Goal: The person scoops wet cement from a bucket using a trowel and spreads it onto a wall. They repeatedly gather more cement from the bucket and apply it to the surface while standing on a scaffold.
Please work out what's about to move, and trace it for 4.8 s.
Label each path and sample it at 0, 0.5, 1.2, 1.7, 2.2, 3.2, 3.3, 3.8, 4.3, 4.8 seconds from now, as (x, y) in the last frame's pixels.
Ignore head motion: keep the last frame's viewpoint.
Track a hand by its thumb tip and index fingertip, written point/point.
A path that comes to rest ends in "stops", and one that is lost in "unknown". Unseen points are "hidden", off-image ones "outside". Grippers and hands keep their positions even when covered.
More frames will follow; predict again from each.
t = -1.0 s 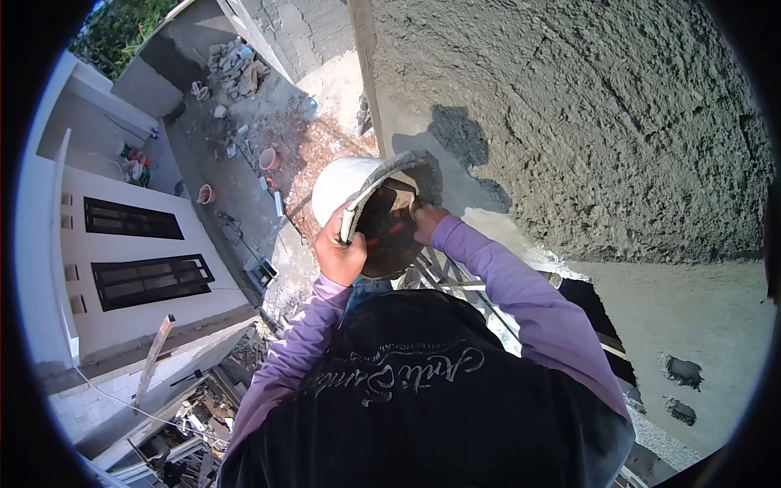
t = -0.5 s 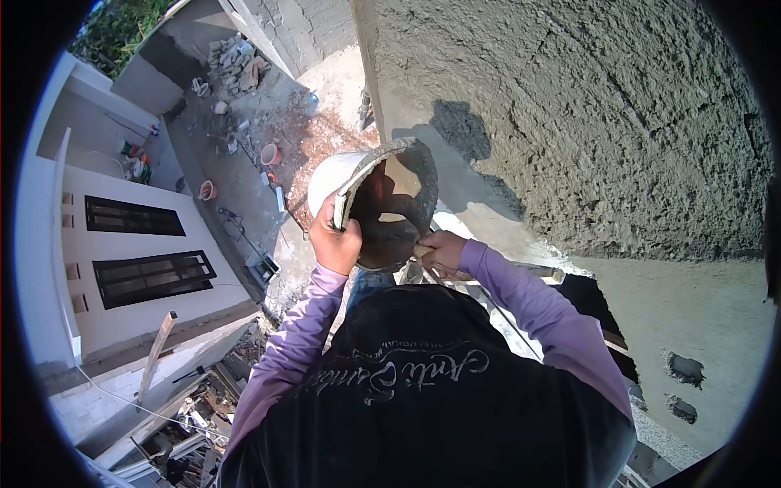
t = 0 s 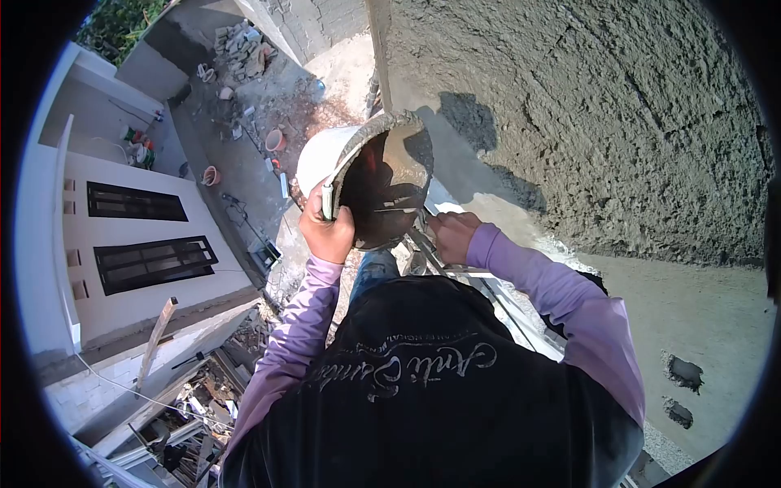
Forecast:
white cement bucket: (369, 178) (359, 187) (303, 236) (285, 239) (359, 169) (429, 187) (436, 190) (433, 203) (451, 211) (449, 185)
metal trowel with wooden handle: (393, 217) (381, 224) (303, 177) (442, 66) (385, 174) (427, 205) (430, 194) (422, 199) (437, 175) (429, 204)
left hand: (342, 207)/(335, 178) (352, 211)/(352, 180) (284, 260)/(273, 256) (265, 259)/(255, 260) (335, 186)/(333, 161) (385, 199)/(392, 166) (393, 200)/(399, 167) (377, 203)/(385, 179) (399, 201)/(410, 176) (394, 181)/(405, 154)
right hand: (441, 241)/(436, 225) (388, 245)/(391, 238) (340, 177)/(343, 169) (459, 80)/(463, 89) (401, 206)/(403, 197) (453, 230)/(455, 223) (450, 218)/(452, 210) (442, 245)/(441, 237) (429, 226)/(432, 216) (452, 237)/(451, 230)

